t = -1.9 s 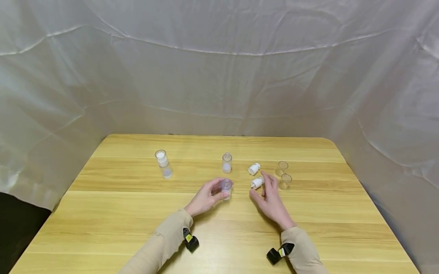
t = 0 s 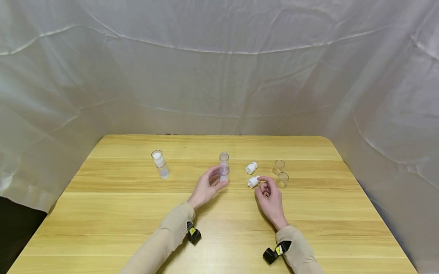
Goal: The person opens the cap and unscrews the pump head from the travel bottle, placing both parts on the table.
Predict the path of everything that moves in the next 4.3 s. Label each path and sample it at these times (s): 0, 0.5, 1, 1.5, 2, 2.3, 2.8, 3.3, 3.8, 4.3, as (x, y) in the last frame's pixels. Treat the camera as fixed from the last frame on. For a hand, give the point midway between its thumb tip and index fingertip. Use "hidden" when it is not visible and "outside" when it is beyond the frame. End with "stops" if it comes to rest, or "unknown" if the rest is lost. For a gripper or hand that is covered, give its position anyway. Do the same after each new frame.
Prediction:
clear travel bottle body: (163, 170) (163, 170) (163, 170) (163, 170) (163, 170) (163, 170) (161, 172) (180, 178) (203, 189) (222, 196)
clear plastic cap: (157, 155) (157, 155) (157, 155) (157, 155) (157, 155) (157, 155) (158, 156) (177, 164) (202, 175) (223, 184)
white pump head: (159, 160) (159, 160) (159, 160) (159, 160) (159, 160) (159, 160) (159, 161) (178, 169) (203, 179) (223, 188)
left hand: (226, 174) (223, 177) (212, 173) (167, 167) (161, 165) (163, 164) (167, 166) (184, 175) (208, 186) (228, 195)
right hand: (258, 184) (258, 184) (258, 184) (258, 185) (258, 185) (258, 185) (258, 185) (257, 185) (253, 183) (229, 186)

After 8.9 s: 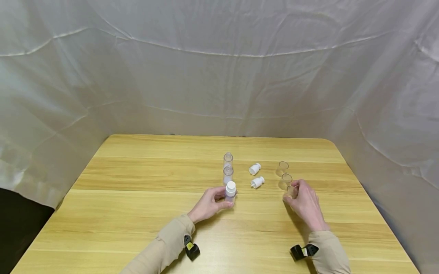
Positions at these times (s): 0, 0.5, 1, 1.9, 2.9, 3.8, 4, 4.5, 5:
right hand: (290, 193) (287, 191) (254, 195) (229, 190) stops

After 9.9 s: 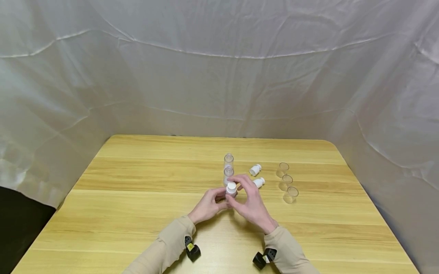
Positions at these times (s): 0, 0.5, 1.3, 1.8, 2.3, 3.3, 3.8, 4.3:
white pump head: (231, 188) (231, 188) (231, 188) (231, 188) (231, 188) (232, 187) (238, 181) (245, 182)
right hand: (228, 188) (228, 187) (228, 189) (229, 189) (229, 189) (231, 187) (237, 181) (245, 181)

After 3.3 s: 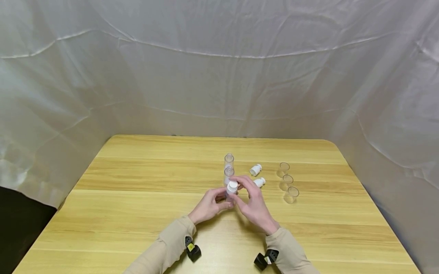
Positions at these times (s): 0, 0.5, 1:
white pump head: (233, 187) (238, 181) (245, 182)
right hand: (231, 187) (238, 181) (246, 181)

